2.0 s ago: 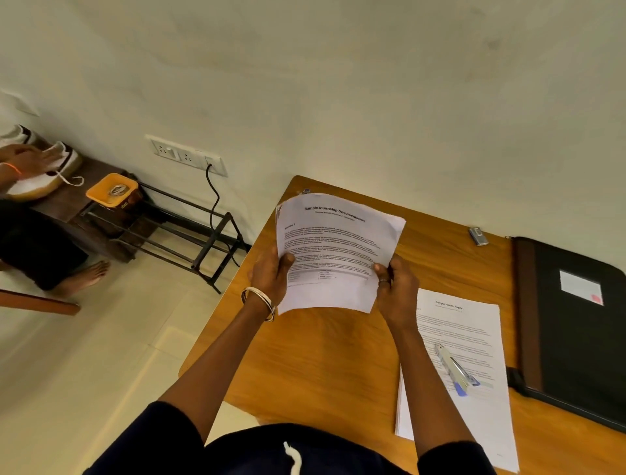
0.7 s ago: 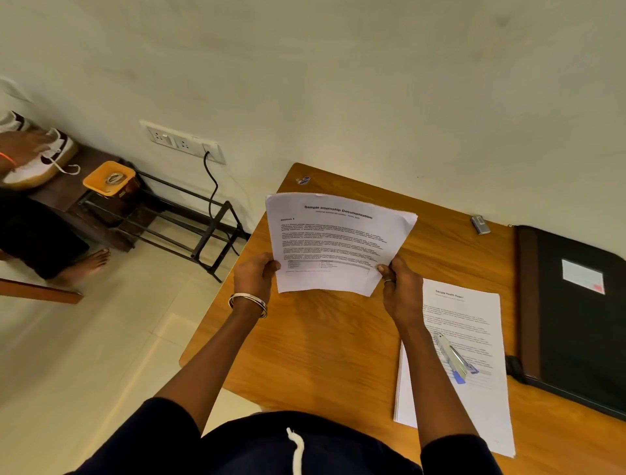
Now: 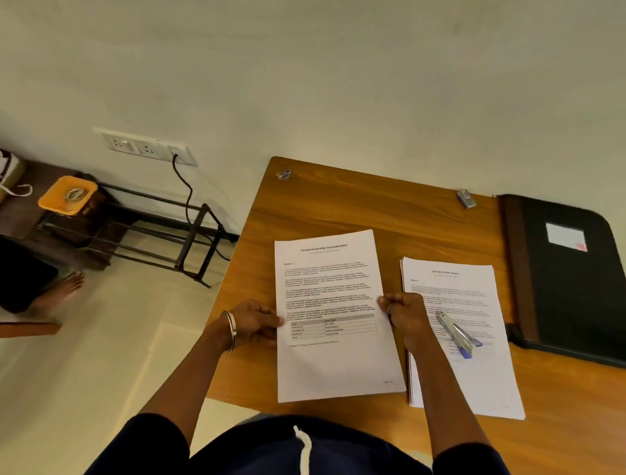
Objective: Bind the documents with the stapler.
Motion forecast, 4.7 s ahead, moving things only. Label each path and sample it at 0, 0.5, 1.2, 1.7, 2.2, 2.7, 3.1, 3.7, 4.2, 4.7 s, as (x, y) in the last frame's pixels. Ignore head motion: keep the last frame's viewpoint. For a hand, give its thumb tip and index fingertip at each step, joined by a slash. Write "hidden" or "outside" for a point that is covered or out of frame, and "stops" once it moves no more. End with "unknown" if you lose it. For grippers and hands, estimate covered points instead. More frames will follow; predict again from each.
thin set of printed sheets: (333, 313) (342, 325) (377, 345) (421, 350) (414, 351) (378, 351) (348, 335) (400, 321) (464, 331) (456, 331)
silver and blue stapler: (457, 334) (457, 334) (458, 309) (457, 275) (444, 271) (414, 261) (450, 263) (491, 343) (531, 336) (496, 331)
left hand: (286, 315)/(289, 314) (319, 246)/(314, 252) (379, 272)/(373, 271) (426, 276)/(420, 266) (421, 277)/(414, 266) (403, 284)/(388, 267) (349, 256)/(344, 256) (370, 222)/(359, 229) (419, 335)/(411, 325) (429, 336)/(414, 322)
right hand: (380, 297)/(377, 296) (392, 332)/(388, 327) (458, 315)/(458, 305) (453, 282)/(456, 267) (436, 278)/(439, 262) (403, 271)/(406, 256) (437, 256)/(444, 249) (452, 336)/(458, 318) (504, 336)/(512, 336) (486, 334)/(500, 331)

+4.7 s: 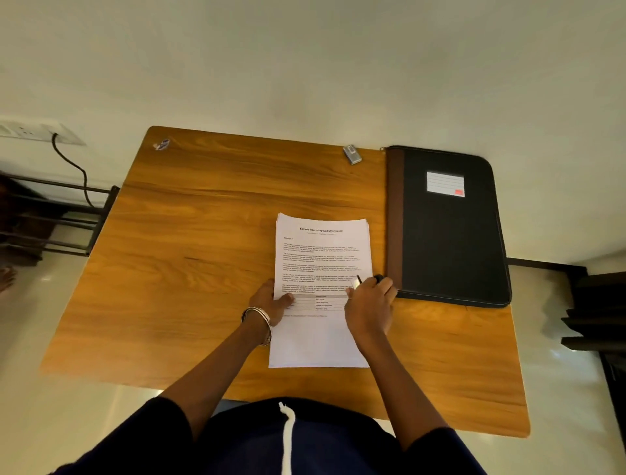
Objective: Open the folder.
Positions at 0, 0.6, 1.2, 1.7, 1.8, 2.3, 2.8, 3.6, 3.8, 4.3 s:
thin set of printed sheets: (321, 288) (276, 281) (186, 265) stops
silver and blue stapler: (358, 283) (296, 288) (203, 275) stops
black zip folder with brown spine: (446, 223) (446, 223) (446, 223) (446, 223) (446, 223) (441, 228) (439, 234) (370, 296) (370, 296) (368, 290)
left hand: (293, 295)/(286, 283) (245, 299)/(243, 284) (147, 285)/(141, 258) (161, 274)/(166, 254) (193, 276)/(203, 263) (369, 281)/(369, 267) (402, 256)/(393, 255) (294, 297)/(295, 294) (292, 244)/(292, 239) (323, 209)/(321, 199)
right hand: (350, 288)/(367, 283) (300, 274)/(326, 261) (212, 272)/(247, 254) (273, 290)/(277, 283) (315, 291)/(315, 288) (488, 299)/(505, 297) (503, 264)/(506, 291) (416, 283)/(432, 283) (356, 227)/(364, 222) (322, 192)/(329, 198)

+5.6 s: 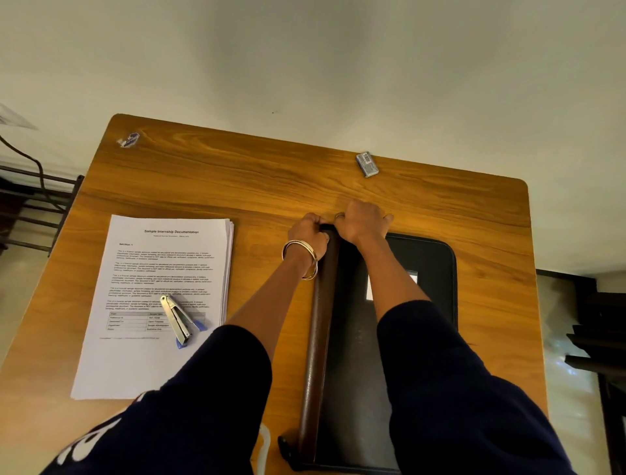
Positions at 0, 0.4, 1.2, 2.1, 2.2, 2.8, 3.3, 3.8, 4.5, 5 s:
black zip folder with brown spine: (381, 338) (381, 338) (382, 344) (372, 345) (371, 345) (364, 324) (358, 325) (362, 300) (376, 294) (390, 297)
left hand: (323, 236)/(326, 224) (322, 236)/(328, 227) (346, 235)/(336, 227) (416, 246)/(410, 229) (419, 244)/(413, 230) (400, 219)/(394, 212) (425, 299)/(450, 283) (425, 279)/(453, 268) (346, 441)/(334, 358) (333, 429)/(318, 358)
right hand: (338, 214)/(346, 223) (343, 217)/(345, 220) (371, 218)/(375, 218) (435, 228)/(435, 228) (443, 231)/(439, 229) (459, 308)/(457, 313) (457, 310)/(453, 304) (469, 412)/(467, 397) (465, 426)/(475, 412) (393, 438)/(394, 436)

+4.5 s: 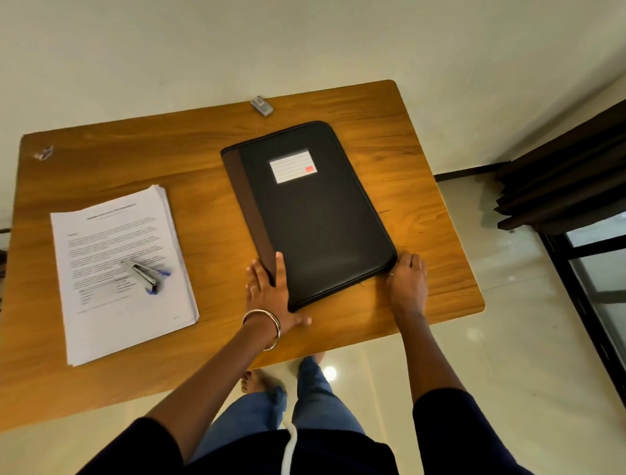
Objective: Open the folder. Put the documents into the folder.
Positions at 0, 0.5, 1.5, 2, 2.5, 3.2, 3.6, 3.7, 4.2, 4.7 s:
thin set of printed sheets: (119, 269) (119, 269) (119, 269) (119, 269) (119, 269) (119, 269) (126, 269) (123, 269) (9, 267) outside
silver and blue stapler: (145, 274) (145, 274) (145, 274) (145, 274) (145, 274) (145, 274) (144, 269) (147, 267) (138, 254) (137, 267)
black zip folder with brown spine: (309, 211) (321, 206) (319, 211) (375, 194) (326, 205) (308, 216) stops
left hand: (308, 312)/(276, 252) (295, 306)/(265, 259) (269, 249)/(263, 241) (316, 229)/(315, 225) (210, 133)/(228, 152) (74, 289)/(58, 290) (81, 275)/(82, 282) (78, 273)/(83, 277) outside outside
right hand: (396, 268)/(402, 257) (344, 296)/(347, 297) (360, 232)/(384, 228) (451, 153)/(444, 184) (252, 192)/(249, 160) (169, 259)/(175, 243) (137, 276)/(152, 256) (141, 273)/(154, 257) (123, 263)/(148, 246) (15, 210)/(7, 189)

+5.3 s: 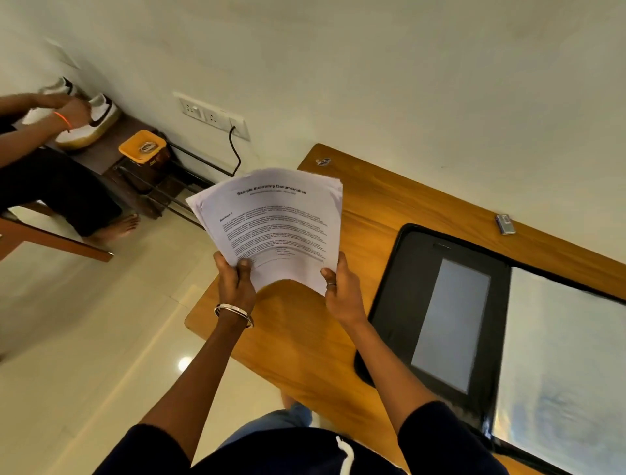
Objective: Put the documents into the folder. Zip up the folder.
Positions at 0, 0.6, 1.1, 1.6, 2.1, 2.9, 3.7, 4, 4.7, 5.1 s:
thin set of printed sheets: (274, 230) (346, 274) (332, 279) (351, 281) (398, 277) (415, 295) (404, 297) (393, 294) (611, 342) hidden
black zip folder with brown spine: (499, 348) (499, 348) (499, 348) (502, 347) (504, 347) (498, 349) (497, 352) (490, 352) (604, 393) (561, 374)
left hand: (242, 260)/(235, 249) (315, 274)/(325, 263) (307, 272)/(313, 263) (325, 272)/(334, 261) (382, 261)/(388, 253) (415, 304)/(418, 293) (401, 287)/(385, 287) (389, 284)/(367, 286) outside (563, 377)/(554, 371)
right hand: (331, 281)/(328, 251) (390, 305)/(387, 292) (400, 311)/(428, 308) (430, 315)/(436, 303) (445, 308)/(453, 293) (429, 306)/(436, 285) (404, 332)/(428, 315) (421, 339)/(432, 321) outside outside

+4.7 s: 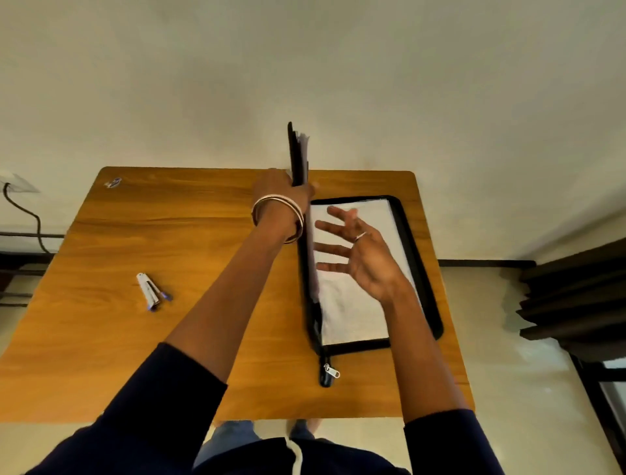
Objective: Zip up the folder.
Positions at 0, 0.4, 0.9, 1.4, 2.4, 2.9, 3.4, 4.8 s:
black zip folder with brown spine: (352, 269) (373, 271) (364, 272) (358, 275) (356, 276) (353, 280) (354, 276) (356, 283)
left hand: (323, 176)/(309, 193) (335, 273)/(331, 272) (298, 344)/(295, 337) (282, 354)/(283, 353) (326, 350)/(350, 319) (357, 364)/(373, 329) (385, 366)/(397, 330) (412, 241)/(408, 233)
right hand: (354, 211)/(332, 213) (409, 282)/(416, 273) (376, 303)/(379, 294) (293, 362)/(298, 361) (369, 372)/(382, 367) (426, 360)/(430, 365) (426, 316)/(429, 307) (399, 305)/(408, 307)

